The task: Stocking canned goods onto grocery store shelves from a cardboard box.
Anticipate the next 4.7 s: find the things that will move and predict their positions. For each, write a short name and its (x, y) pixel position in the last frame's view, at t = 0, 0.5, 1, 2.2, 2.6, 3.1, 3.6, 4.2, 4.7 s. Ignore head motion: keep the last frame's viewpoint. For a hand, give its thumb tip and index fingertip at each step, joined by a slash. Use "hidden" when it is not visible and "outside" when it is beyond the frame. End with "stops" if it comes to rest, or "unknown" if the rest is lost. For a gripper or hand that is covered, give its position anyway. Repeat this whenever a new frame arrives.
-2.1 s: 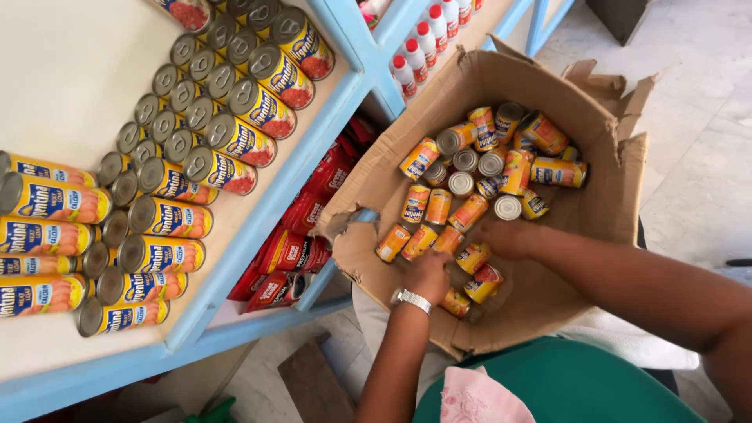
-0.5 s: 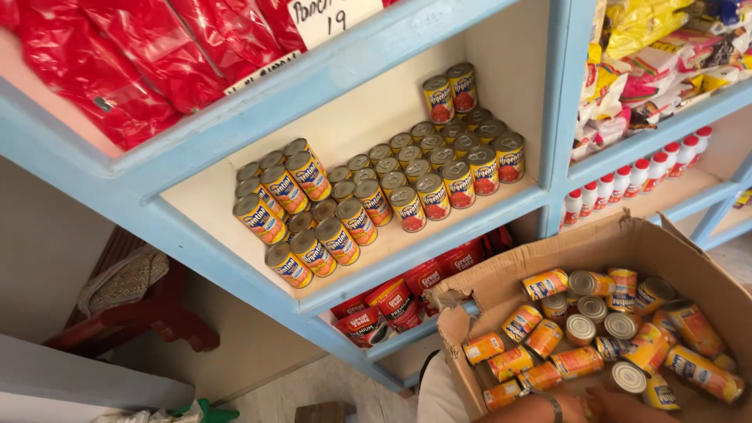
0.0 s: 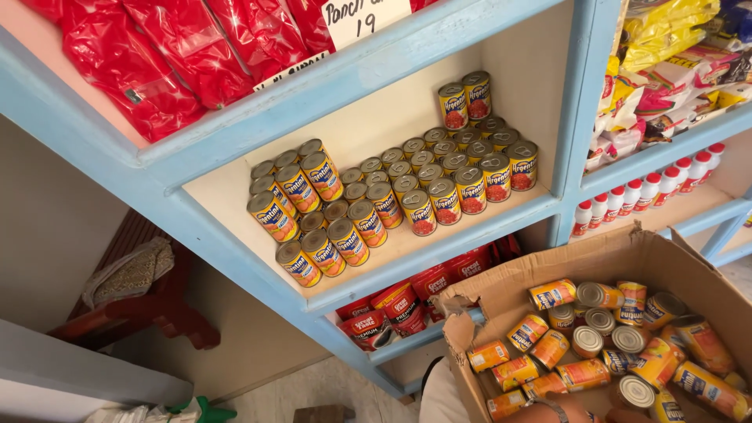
yellow Argentina meat loaf can with orange picture: hidden (595, 395) (589, 374) (469, 269) (407, 252) (339, 211) (321, 205) (310, 199) (306, 187)
right hand: (596, 417)/(583, 382) (608, 420)/(595, 385) (607, 401)/(602, 371) (489, 298)/(486, 265) (430, 273)/(423, 246) (354, 237)/(356, 213) (330, 229)/(339, 205) (322, 220)/(329, 199) (329, 221)/(327, 192)

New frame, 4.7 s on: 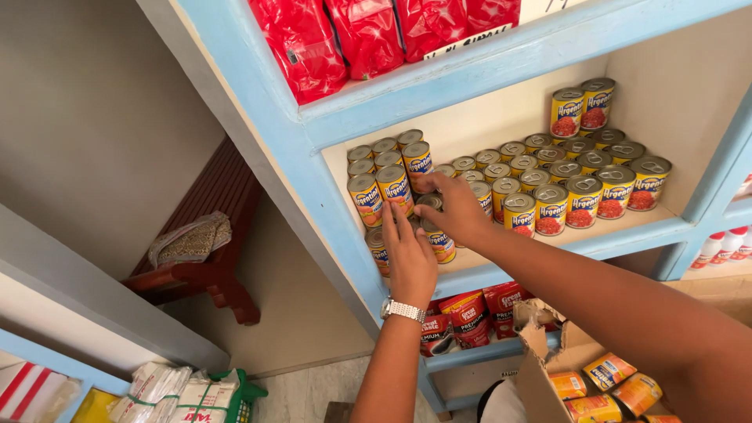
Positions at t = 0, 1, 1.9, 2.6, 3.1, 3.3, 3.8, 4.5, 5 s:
yellow Argentina corned beef can with red picture: hidden outside outside outside outside outside outside outside (599, 403)
left hand: (420, 230)/(395, 203) (576, 361)/(587, 353) (580, 381)/(591, 375) (580, 414)/(581, 408) outside outside outside outside/(582, 418) (588, 410)/(590, 380)
right hand: (419, 212)/(422, 184) (675, 380)/(670, 365) outside/(580, 409) outside outside outside outside outside outside/(604, 401)

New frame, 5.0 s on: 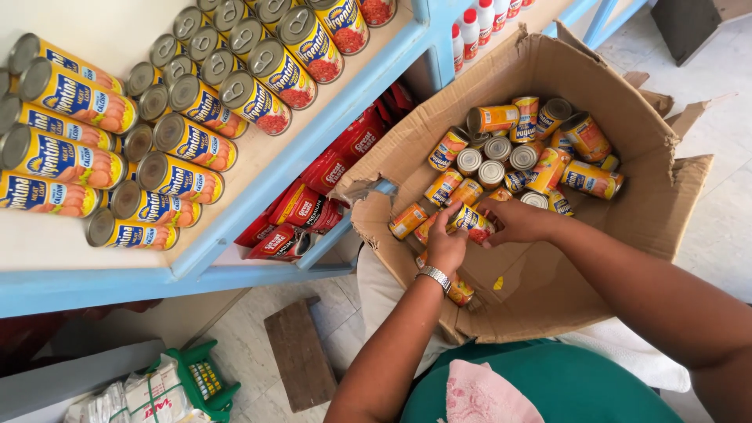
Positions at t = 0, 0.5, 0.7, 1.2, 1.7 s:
yellow Argentina corned beef can with red picture: (471, 222) (470, 217) (475, 212) (463, 204) (418, 190)
left hand: (467, 231)/(462, 202) (465, 219)/(447, 200) (470, 213)/(451, 196) (473, 222)/(441, 188) (431, 219)/(397, 174)
right hand: (486, 249)/(478, 213) (483, 243)/(474, 215) (486, 237)/(479, 208) (482, 233)/(470, 194) (447, 212)/(438, 168)

